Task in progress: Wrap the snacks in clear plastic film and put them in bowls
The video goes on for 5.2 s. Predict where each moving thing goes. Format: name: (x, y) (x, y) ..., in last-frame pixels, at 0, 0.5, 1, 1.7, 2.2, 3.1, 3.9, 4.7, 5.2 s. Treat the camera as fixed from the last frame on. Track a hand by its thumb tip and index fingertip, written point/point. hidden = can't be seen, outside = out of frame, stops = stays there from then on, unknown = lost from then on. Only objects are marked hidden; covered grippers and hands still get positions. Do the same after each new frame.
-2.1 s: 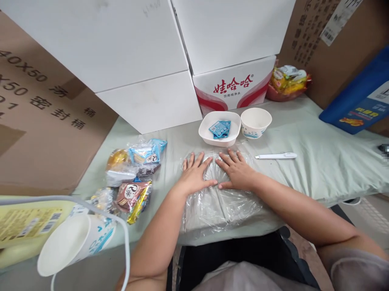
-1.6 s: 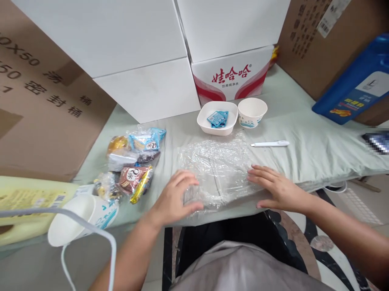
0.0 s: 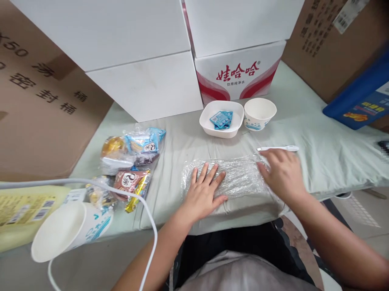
clear plastic film: (227, 177) (225, 180) (229, 191) (227, 183) (225, 183) (229, 189) (224, 181) (222, 174) (220, 170)
left hand: (225, 196)/(224, 172) (199, 210)/(195, 182) (187, 210)/(192, 211) (189, 178)/(185, 170) (208, 192)/(199, 172) (241, 227)/(246, 201) (221, 205)/(222, 190) (218, 169)/(222, 170) (216, 168)/(218, 165)
right hand: (256, 165)/(256, 155) (256, 204)/(253, 179) (277, 202)/(269, 199) (262, 176)/(263, 168) (253, 204)/(252, 180) (227, 173)/(220, 170) (222, 159)/(222, 161) (230, 151)/(229, 151) (222, 195)/(220, 187)

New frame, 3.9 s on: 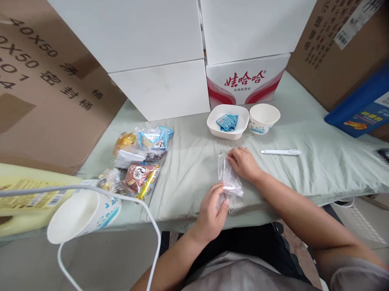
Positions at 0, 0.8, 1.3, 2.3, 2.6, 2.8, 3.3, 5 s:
clear plastic film: (229, 179) (227, 173) (225, 169) (231, 165) (232, 164) (227, 166) (231, 165) hidden
light blue snack packet with round logo: (153, 140) (153, 140) (153, 140) (153, 140) (153, 140) (153, 140) hidden (160, 136)
left hand: (226, 200)/(228, 187) (224, 168)/(227, 168) (221, 167)/(224, 164) (226, 169)/(230, 168) (224, 169)/(229, 169) (225, 166)/(226, 169) (221, 166)/(226, 167) (221, 161)/(224, 157)
right hand: (227, 159)/(227, 160) (235, 152)/(234, 152) (227, 192)/(225, 184) (232, 159)/(233, 160) (238, 154)/(238, 153) (230, 163)/(226, 162) (228, 163)/(228, 153) (164, 147)/(164, 137)

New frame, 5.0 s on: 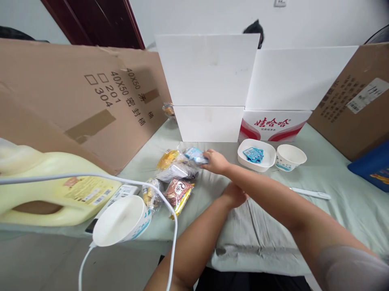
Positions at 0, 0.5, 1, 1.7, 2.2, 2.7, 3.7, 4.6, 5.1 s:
clear plastic film: (197, 157) (259, 185) (262, 185) (262, 185) (256, 182) (259, 184) (270, 194) (261, 186) (255, 181)
light blue snack packet with round logo: (198, 157) (259, 186) (261, 186) (261, 186) (259, 184) (267, 193) (270, 225) (252, 152) (261, 152)
left hand: (249, 190)/(252, 187) (253, 190)/(257, 181) (251, 193)/(255, 180) (235, 178)/(235, 171) (245, 186)/(247, 181) (234, 176)/(238, 177) (249, 192)/(253, 191) (250, 201)/(250, 190) (245, 193)/(245, 186)
right hand: (201, 167)/(201, 158) (277, 202)/(268, 191) (275, 186)/(270, 180) (292, 190)/(287, 189) (258, 196)/(254, 177) (270, 176)/(267, 181) (275, 237)/(260, 221) (251, 152)/(256, 147) (266, 149)/(264, 152)

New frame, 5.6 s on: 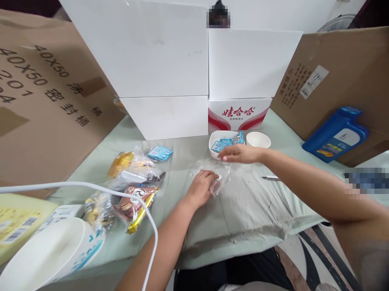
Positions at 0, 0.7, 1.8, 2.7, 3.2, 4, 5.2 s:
clear plastic film: (213, 175) (235, 206) (218, 203) (221, 206) (229, 215) (228, 210) (234, 208)
left hand: (218, 182)/(220, 178) (205, 247)/(225, 230) (188, 202)/(185, 209) (222, 223)/(220, 198) (188, 242)/(196, 237) (202, 210)/(197, 196) (244, 252)/(251, 230)
right hand: (224, 160)/(219, 159) (276, 234)/(264, 228) (246, 189)/(244, 186) (231, 236)/(226, 202) (271, 233)/(261, 230) (249, 212)/(247, 197) (238, 199)/(232, 189)

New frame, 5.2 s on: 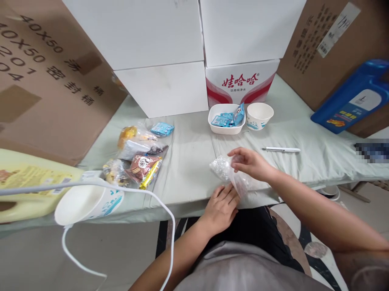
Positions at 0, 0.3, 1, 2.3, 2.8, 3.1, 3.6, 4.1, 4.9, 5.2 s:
clear plastic film: (230, 174) (225, 176) (220, 177) (226, 179) (221, 177) (219, 174) (217, 175) (217, 175) hidden hidden
left hand: (238, 209)/(245, 192) (239, 208)/(241, 191) (221, 192)/(226, 183) (217, 186)/(223, 178) (216, 187)/(222, 185) (217, 188)/(221, 180) (217, 186)/(220, 178) (211, 185)/(214, 179) (213, 185)/(217, 181) (213, 185)/(217, 182)
right hand: (232, 165)/(228, 157) (220, 163)/(215, 158) (213, 162)/(211, 160) (241, 199)/(230, 192) (222, 170)/(218, 172) (218, 166)/(217, 166) (218, 166)/(217, 164) (220, 181)/(211, 176) (247, 116)/(251, 120) (260, 115)/(259, 117)

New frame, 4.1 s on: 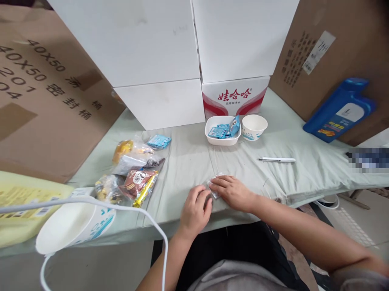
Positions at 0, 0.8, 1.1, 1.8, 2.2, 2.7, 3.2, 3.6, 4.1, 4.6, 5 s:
blue biscuit packet: (159, 142) (159, 142) (159, 142) (181, 148) (193, 151) (213, 160) (213, 164) (220, 164) (217, 160) (221, 160) (220, 162)
clear plastic film: (157, 141) (157, 141) (157, 141) (180, 148) (193, 151) (214, 162) (214, 165) (219, 164) (210, 160) (221, 168) (220, 166)
right hand: (218, 194)/(209, 189) (242, 127)/(247, 130) (255, 127)/(254, 128) (267, 166)/(265, 160) (267, 166)/(265, 160) (268, 164)/(265, 161) (226, 166)/(222, 164) (235, 161)/(234, 154) (227, 159)/(226, 159) (231, 168)/(233, 172) (226, 172)/(220, 153)

